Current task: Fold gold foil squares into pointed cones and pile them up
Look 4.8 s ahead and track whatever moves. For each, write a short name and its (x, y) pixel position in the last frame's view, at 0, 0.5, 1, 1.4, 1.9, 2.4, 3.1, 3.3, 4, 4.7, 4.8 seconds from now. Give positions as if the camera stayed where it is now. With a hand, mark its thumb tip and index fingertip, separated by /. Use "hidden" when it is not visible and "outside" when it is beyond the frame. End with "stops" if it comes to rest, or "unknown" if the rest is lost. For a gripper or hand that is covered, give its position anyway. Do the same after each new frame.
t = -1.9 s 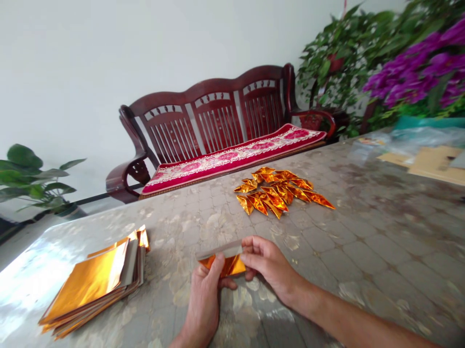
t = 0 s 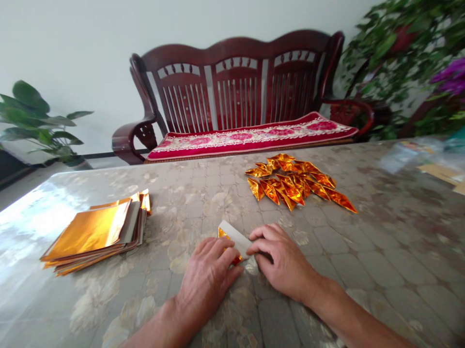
left hand: (242, 266)/(240, 261) (240, 261)/(245, 264) (240, 261)/(245, 265) (240, 257)/(241, 264) (239, 251)/(236, 258) (235, 248)/(235, 253) (238, 249)/(235, 253) (239, 252)/(235, 257) (240, 260)/(240, 263) (236, 251)/(235, 258) (236, 251)/(235, 257)
right hand: (262, 252)/(247, 255) (261, 249)/(253, 251) (258, 251)/(256, 249) (257, 251)/(256, 247) (259, 251)/(257, 245) (257, 250)/(256, 244) (254, 246)/(255, 243) (255, 249)/(254, 243) (257, 250)/(254, 240) stops

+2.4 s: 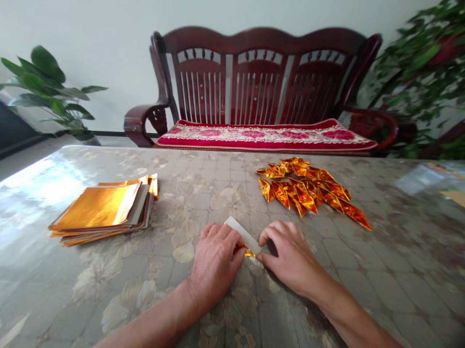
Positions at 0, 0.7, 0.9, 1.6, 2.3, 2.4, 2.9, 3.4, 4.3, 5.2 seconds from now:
left hand: (241, 246)/(240, 251) (244, 248)/(240, 251) (244, 251)/(240, 255) (245, 259)/(245, 262) (241, 250)/(240, 256) (241, 249)/(240, 256) (241, 248)/(240, 253) (244, 255)/(241, 258) (243, 247)/(239, 253) (245, 255)/(242, 259)

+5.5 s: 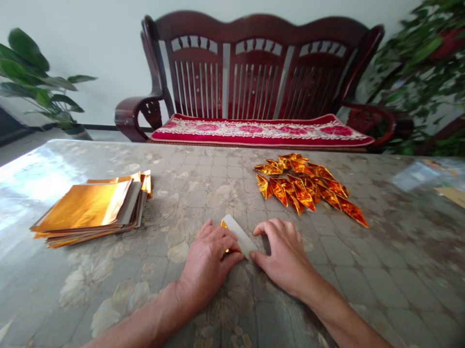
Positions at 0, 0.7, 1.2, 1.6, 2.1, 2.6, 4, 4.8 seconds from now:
left hand: (243, 253)/(239, 258) (239, 254)/(241, 259) (239, 254)/(242, 260) (239, 254)/(242, 259) (241, 254)/(242, 261) (243, 253)/(240, 259) (239, 243)/(242, 250) (234, 264)/(244, 262)
right hand: (257, 249)/(256, 236) (262, 247)/(258, 243) (259, 251)/(254, 249) (257, 254)/(251, 253) (255, 250)/(256, 249) (257, 249)/(254, 238) (257, 249)/(254, 242) (252, 250)/(253, 244)

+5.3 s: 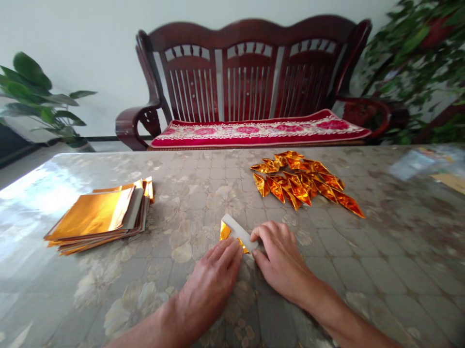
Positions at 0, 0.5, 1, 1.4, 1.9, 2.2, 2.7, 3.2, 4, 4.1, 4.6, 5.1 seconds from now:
gold foil piece: (235, 235) (235, 235) (234, 238) (234, 237) (240, 241) (237, 247) (236, 250) (235, 254) (233, 258) (235, 259) (239, 249) (249, 247)
left hand: (234, 269)/(243, 266) (233, 268)/(247, 259) (224, 267)/(242, 251) (230, 265)/(249, 250) (232, 256)/(250, 254) (225, 240)/(237, 221) (227, 242)/(236, 236) (232, 246)/(227, 250) (228, 250)/(227, 243) (225, 254)/(223, 248) (225, 251)/(221, 262) (245, 252)/(245, 260)
right hand: (260, 250)/(253, 241) (254, 247)/(250, 239) (257, 246)/(253, 241) (260, 241)/(248, 228) (247, 244)/(241, 240) (247, 245)/(239, 240) (249, 241)/(247, 245) (247, 245)/(248, 257) (246, 260)/(242, 261) (249, 258)/(242, 257) (252, 247)/(253, 249) (259, 241)/(258, 250)

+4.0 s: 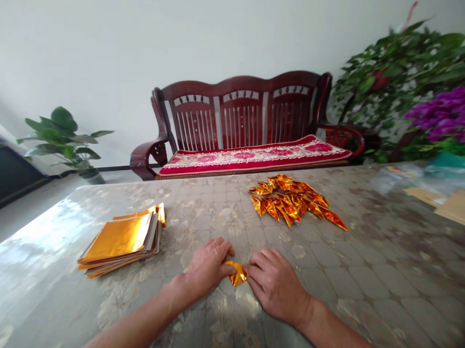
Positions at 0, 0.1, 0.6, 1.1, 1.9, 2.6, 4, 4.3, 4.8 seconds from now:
gold foil piece: (238, 273) (239, 274) (242, 263) (250, 260) (262, 244) (260, 263) stops
left hand: (233, 266)/(232, 259) (231, 270)/(229, 265) (230, 265)/(227, 275) (247, 265)/(248, 273) (256, 256)/(262, 258) (257, 249)/(255, 249) (255, 249)/(251, 250) (256, 246)/(253, 252) (258, 243)/(252, 251)
right hand: (249, 274)/(246, 275) (251, 271)/(245, 271) (252, 260)/(254, 262) (258, 253)/(257, 261) (257, 241)/(256, 236) (256, 248)/(253, 233) (257, 244)/(259, 242) (259, 242)/(259, 247) (259, 245)/(255, 250)

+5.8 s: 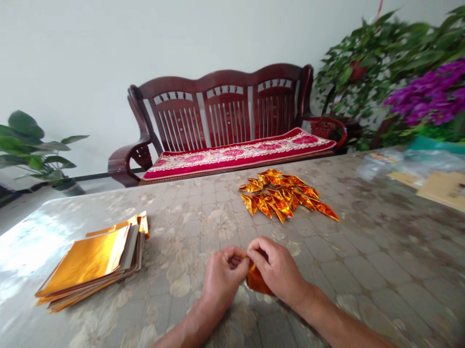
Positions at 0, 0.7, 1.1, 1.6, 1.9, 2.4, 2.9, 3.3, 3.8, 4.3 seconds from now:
gold foil piece: (255, 277) (247, 250) (247, 251) (247, 252) (247, 254) (249, 256) (244, 251) (245, 254) (241, 246) (246, 252)
left hand: (251, 259)/(250, 262) (242, 244)/(235, 250) (244, 244)/(235, 245) (244, 243)/(239, 251) (245, 246)/(237, 249) (246, 249)/(239, 241) (239, 239)/(238, 252) (246, 248)/(246, 251) (235, 238)/(236, 247) (246, 253)/(244, 239)
right hand: (251, 250)/(250, 257) (257, 243)/(254, 242) (257, 243)/(254, 248) (257, 243)/(251, 236) (252, 250)/(245, 243) (253, 249)/(248, 254) (252, 249)/(254, 257) (251, 249)/(256, 261) (262, 234)/(260, 248) (260, 241)/(270, 256)

